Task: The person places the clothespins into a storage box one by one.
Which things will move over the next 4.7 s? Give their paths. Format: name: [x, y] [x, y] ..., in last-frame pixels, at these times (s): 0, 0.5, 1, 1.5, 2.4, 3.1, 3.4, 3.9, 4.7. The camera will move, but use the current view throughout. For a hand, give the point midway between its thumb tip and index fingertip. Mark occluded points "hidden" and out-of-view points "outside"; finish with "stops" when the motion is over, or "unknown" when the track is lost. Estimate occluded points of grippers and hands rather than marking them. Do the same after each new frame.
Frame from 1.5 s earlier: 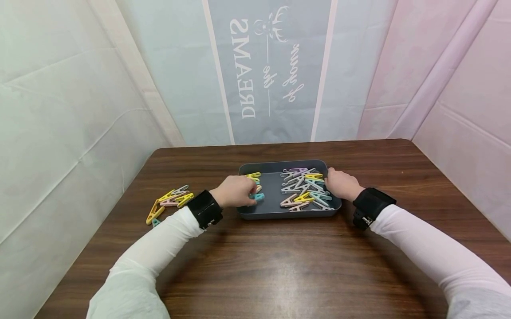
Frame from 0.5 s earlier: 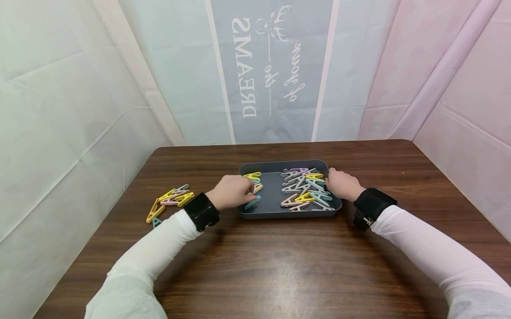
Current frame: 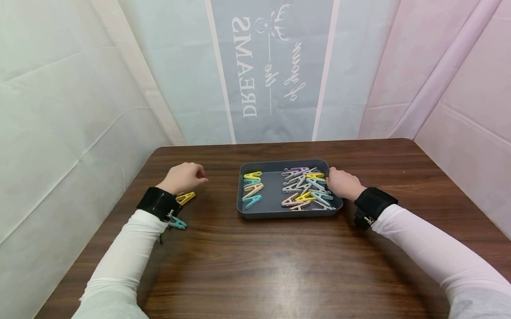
gray clothespin: hidden hidden hidden hidden hidden [264, 205] hidden hidden [251, 208]
left hand: [208, 181] [189, 187] [189, 188] [193, 182] [239, 177] [268, 204] [265, 209] [261, 210] [226, 184]

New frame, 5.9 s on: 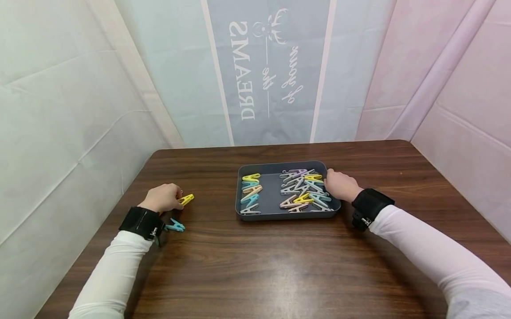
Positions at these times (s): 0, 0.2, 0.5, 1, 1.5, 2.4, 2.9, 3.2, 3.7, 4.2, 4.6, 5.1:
yellow clothespin: [185, 199] [187, 199] [188, 193] [230, 176] [274, 166] [276, 175] stops
left hand: [182, 205] [183, 205] [186, 199] [229, 182] [271, 168] [276, 172] [273, 174] [265, 178] [219, 182] [181, 195] [175, 202] [178, 202]

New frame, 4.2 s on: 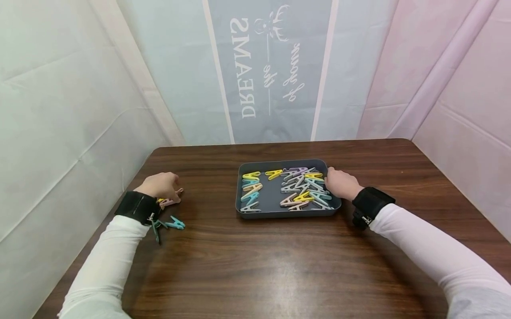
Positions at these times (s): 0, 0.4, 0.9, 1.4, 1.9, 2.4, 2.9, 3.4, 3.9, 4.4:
pink clothespin: [171, 199] [175, 196] [177, 194] [180, 193] [183, 190] [186, 183] [193, 175] [241, 161] hidden hidden
left hand: [181, 194] [176, 200] [178, 200] [181, 200] [182, 198] [188, 189] [198, 180] [244, 167] [274, 180] [281, 183]

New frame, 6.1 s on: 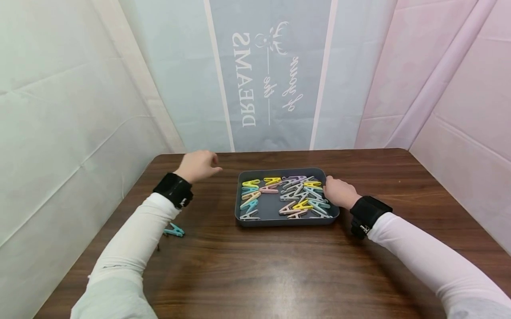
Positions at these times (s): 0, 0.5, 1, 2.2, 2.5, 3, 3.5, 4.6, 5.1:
yellow clothespin: [169, 201] [169, 201] [167, 202] [195, 184] [224, 179] [250, 187] [275, 194] [268, 196] [268, 196]
left hand: [221, 168] [178, 188] [175, 201] [202, 184] [231, 180] [269, 191] [277, 200] [253, 187] [185, 189]

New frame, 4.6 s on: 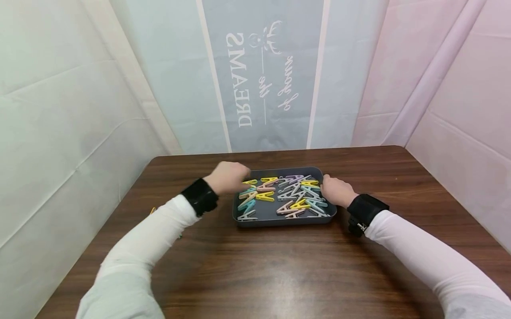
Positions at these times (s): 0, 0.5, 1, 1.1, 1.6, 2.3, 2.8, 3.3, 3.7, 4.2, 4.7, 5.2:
orange clothespin: [151, 221] [151, 221] [151, 221] [151, 221] [151, 220] [152, 220] [151, 219] [170, 196] [218, 176] [265, 187] hidden hidden
left hand: [250, 187] [182, 191] [154, 221] [153, 224] [154, 221] [161, 214] [158, 219] [177, 201] [223, 184] [267, 198] [275, 210] [273, 207]

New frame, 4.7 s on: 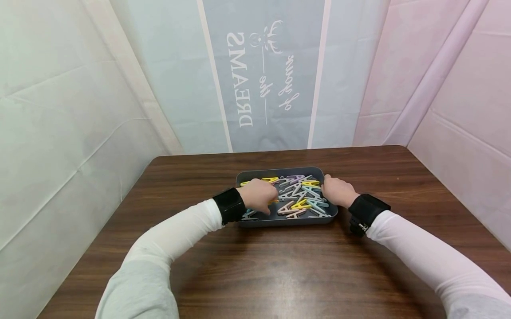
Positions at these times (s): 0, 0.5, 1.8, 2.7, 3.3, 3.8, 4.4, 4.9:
light blue clothespin: [174, 233] [174, 233] [174, 233] [174, 232] [179, 228] [210, 204] [268, 198] [280, 201]
left hand: [276, 211] [274, 208] [192, 215] [170, 235] [173, 232] [206, 211] [261, 202] [275, 201]

